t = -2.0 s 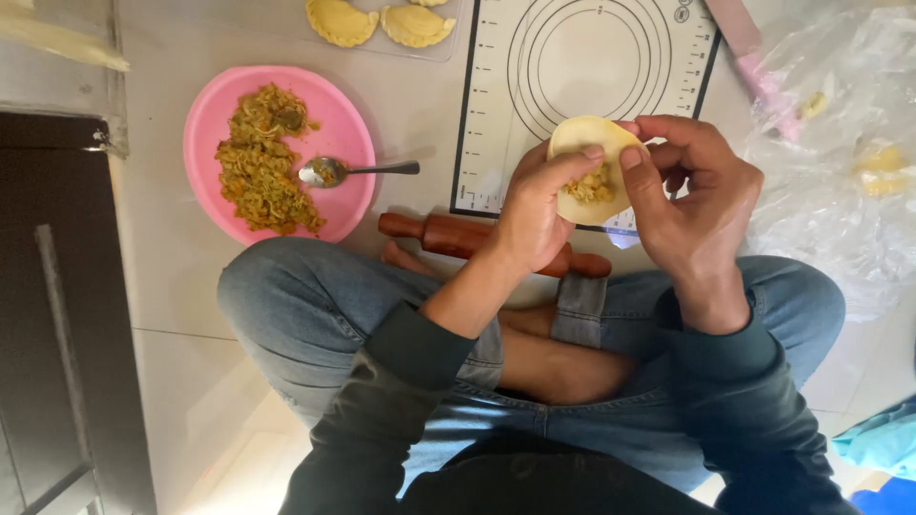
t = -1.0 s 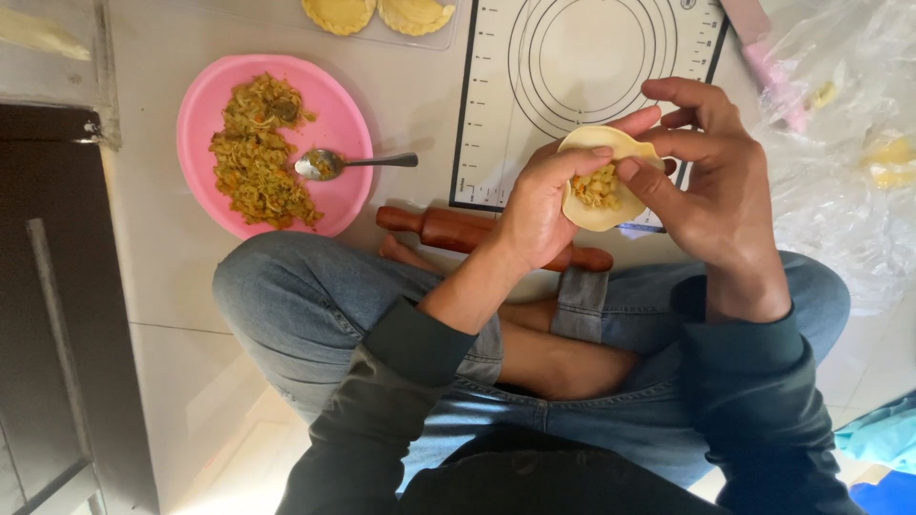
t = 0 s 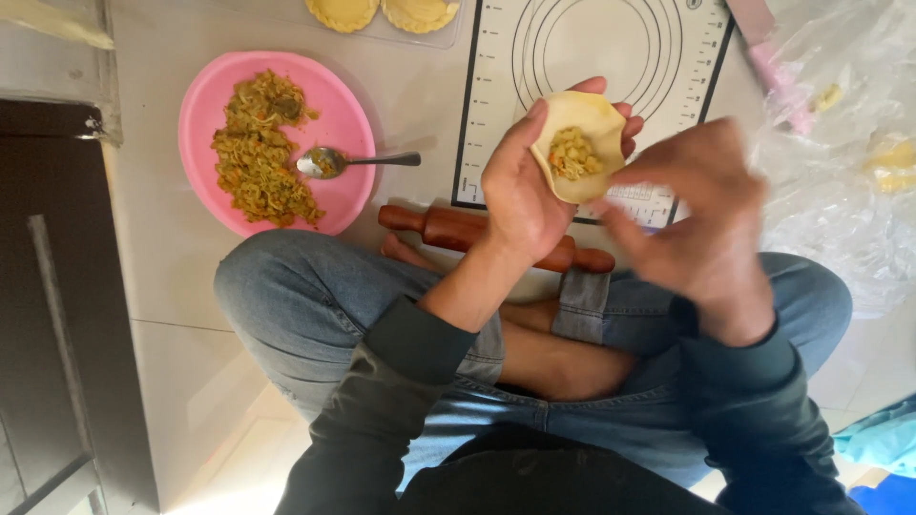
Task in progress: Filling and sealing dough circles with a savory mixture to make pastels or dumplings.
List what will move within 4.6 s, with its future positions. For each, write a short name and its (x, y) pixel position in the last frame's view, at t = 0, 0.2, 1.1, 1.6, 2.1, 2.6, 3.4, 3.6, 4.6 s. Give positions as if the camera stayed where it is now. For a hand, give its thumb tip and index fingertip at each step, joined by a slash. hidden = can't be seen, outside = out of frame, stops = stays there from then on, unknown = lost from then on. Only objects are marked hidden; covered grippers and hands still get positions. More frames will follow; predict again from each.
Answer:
yellow dough wrapper with filling: (578, 147) (573, 139) (578, 138) (582, 119) (596, 117) (598, 120) (610, 128) (606, 128) (597, 133)
left hand: (539, 113)/(600, 82) (523, 105)/(590, 78) (520, 105)/(594, 79) (584, 161)/(600, 68) (620, 148)/(617, 75) (621, 153)/(625, 80) (634, 162)/(635, 85) (630, 158)/(628, 83) (610, 144)/(607, 74)
right hand: (605, 204)/(616, 184) (578, 202)/(580, 180) (613, 191)/(610, 166) (614, 145)/(631, 150) (617, 149)/(646, 127) (635, 148)/(640, 134) (636, 155)/(656, 147) (636, 147)/(662, 141) (624, 155)/(664, 119)

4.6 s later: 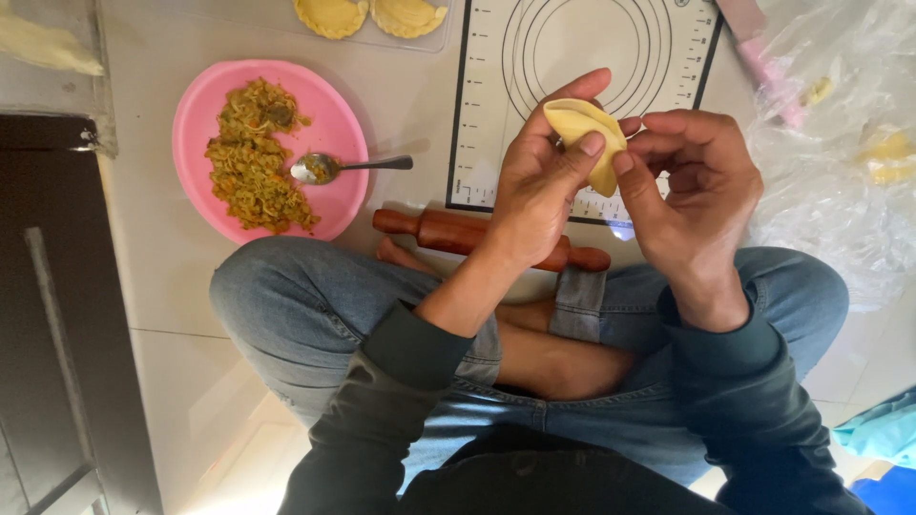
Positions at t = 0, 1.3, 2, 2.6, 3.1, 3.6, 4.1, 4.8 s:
yellow dough wrapper with filling: (588, 137) (585, 183) (604, 131) (622, 125) (620, 124) (620, 121) (621, 129) (614, 130)
left hand: (602, 148)/(598, 79) (560, 108)/(627, 162) (554, 122)/(594, 75) (611, 169)/(605, 70) (617, 166)/(604, 69) (615, 168)/(612, 75) (609, 156)/(613, 80) (604, 152)/(604, 78)
right hand: (616, 159)/(654, 123) (610, 191)/(631, 145) (590, 186)/(617, 145) (642, 159)/(655, 135) (644, 157)/(655, 132) (622, 168)/(651, 133) (632, 159)/(651, 135) (646, 163)/(656, 121)

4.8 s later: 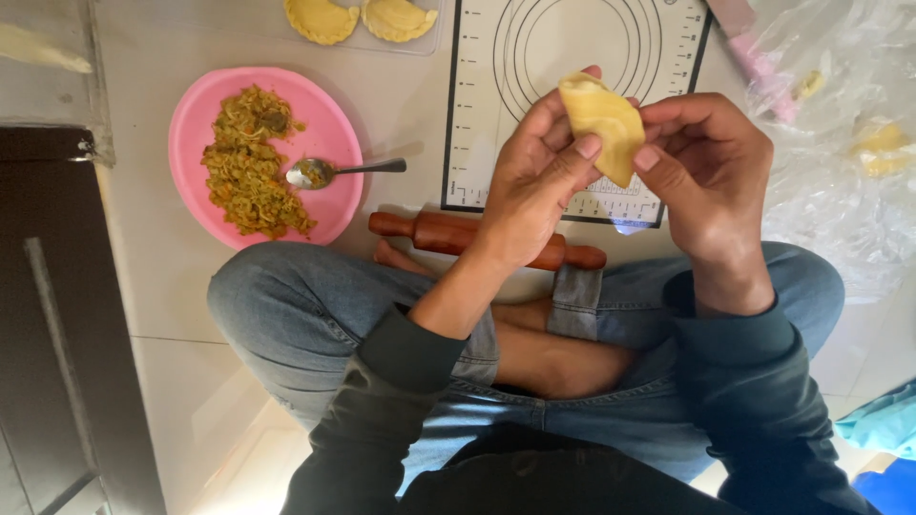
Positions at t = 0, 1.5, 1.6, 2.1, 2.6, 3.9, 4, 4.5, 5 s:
yellow dough wrapper with filling: (605, 126) (584, 124) (586, 124) (599, 128) (613, 131) (625, 129) (624, 128) (624, 129) (617, 126)
left hand: (595, 148)/(594, 74) (585, 145)/(594, 76) (589, 147)/(598, 75) (612, 157)/(611, 71) (614, 159)/(615, 81) (610, 163)/(613, 99) (610, 159)/(610, 100) (609, 160)/(607, 101) (605, 146)/(604, 99)
right hand: (639, 158)/(648, 116) (614, 162)/(634, 129) (619, 155)/(633, 134) (631, 146)/(637, 131) (646, 157)/(673, 115) (626, 154)/(645, 120) (631, 152)/(649, 118) (634, 156)/(658, 96) (600, 181)/(642, 99)

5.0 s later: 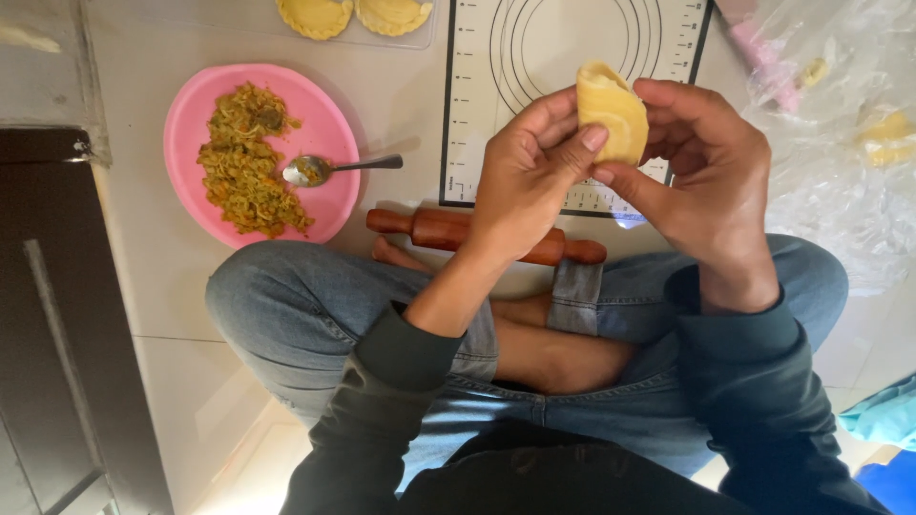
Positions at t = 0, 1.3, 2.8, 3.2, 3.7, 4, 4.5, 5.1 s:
yellow dough wrapper with filling: (613, 119) (618, 138) (611, 155) (599, 154) (603, 147) (602, 145) (598, 129) (600, 122)
left hand: (601, 140)/(599, 92) (636, 180)/(636, 97) (621, 181)/(640, 116) (628, 163)/(615, 150) (603, 139)/(615, 131) (584, 147)/(607, 107) (598, 156)/(597, 107) (600, 146)/(595, 101)
right hand: (596, 176)/(637, 91) (650, 140)/(657, 134) (637, 139)/(645, 139) (628, 147)/(635, 135) (649, 133)/(654, 133) (623, 146)/(625, 141) (620, 171)/(626, 123) (616, 156)/(630, 96)

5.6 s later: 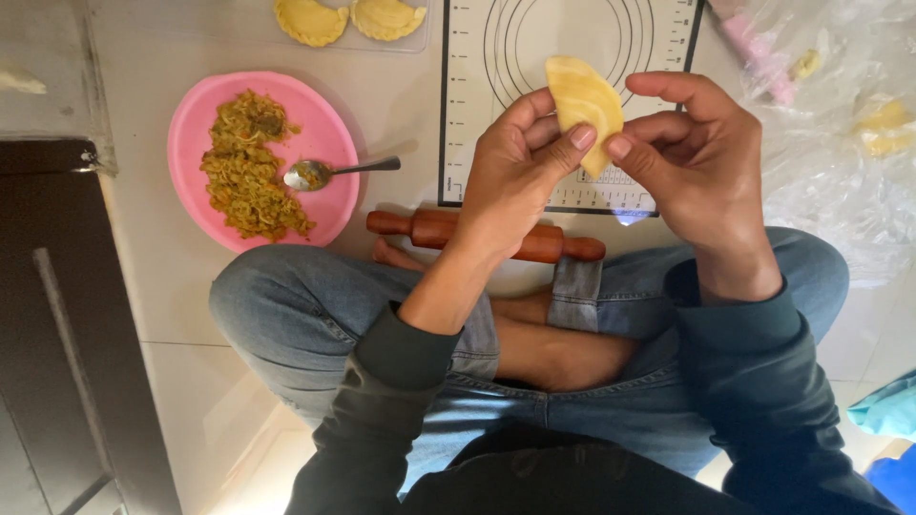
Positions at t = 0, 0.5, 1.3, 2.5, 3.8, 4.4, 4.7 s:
yellow dough wrapper with filling: (587, 112) (573, 107) (594, 118) (589, 108) (604, 138) (605, 139) (602, 146)
left hand: (587, 139)/(582, 98) (576, 131)/(563, 93) (605, 150)/(591, 107) (597, 142)/(579, 98) (612, 163)/(615, 130) (619, 164)/(617, 134) (618, 169)/(619, 142)
right hand: (613, 149)/(635, 83) (598, 161)/(633, 87) (624, 123)/(630, 129) (626, 139)/(632, 142) (629, 136)/(636, 141) (631, 135)/(638, 144) (627, 138)/(632, 132)

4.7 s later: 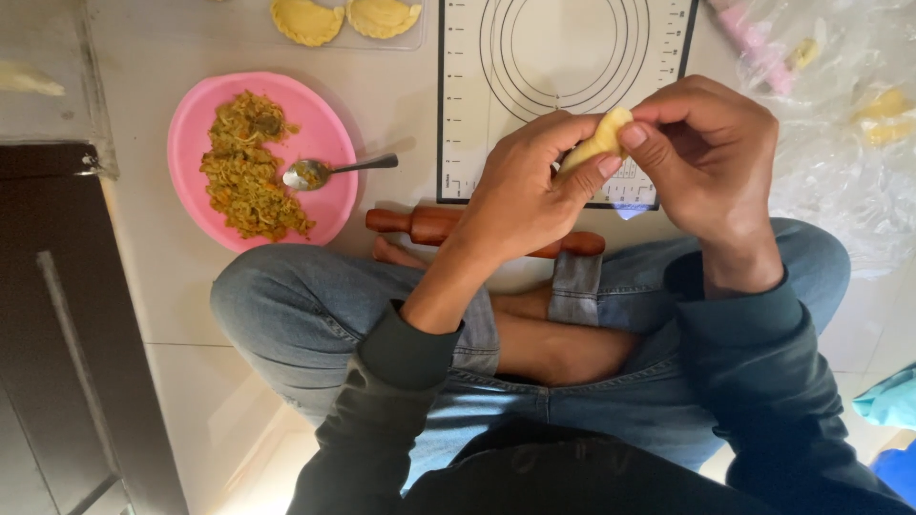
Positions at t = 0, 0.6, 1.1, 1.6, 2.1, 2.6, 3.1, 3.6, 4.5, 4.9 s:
yellow dough wrapper with filling: (598, 140) (589, 149) (583, 165) (576, 167) (576, 159) (574, 165) (574, 161) (570, 153) (562, 144) (576, 140)
left hand: (615, 164)/(616, 136) (611, 157)/(606, 148) (607, 165)/(601, 168) (601, 171)/(594, 168) (599, 168)/(592, 170) (605, 168)/(584, 176) (589, 163)/(597, 166) (598, 160)/(595, 160) (552, 129)/(577, 101) (572, 124)/(589, 109)
right hand: (624, 131)/(629, 125) (616, 143)/(618, 128) (620, 150)/(618, 136) (618, 155)/(613, 151) (619, 148)/(603, 127) (611, 155)/(612, 151) (667, 103)/(670, 101) (605, 150)/(613, 144) (673, 73)/(671, 61) (590, 122)/(593, 100)

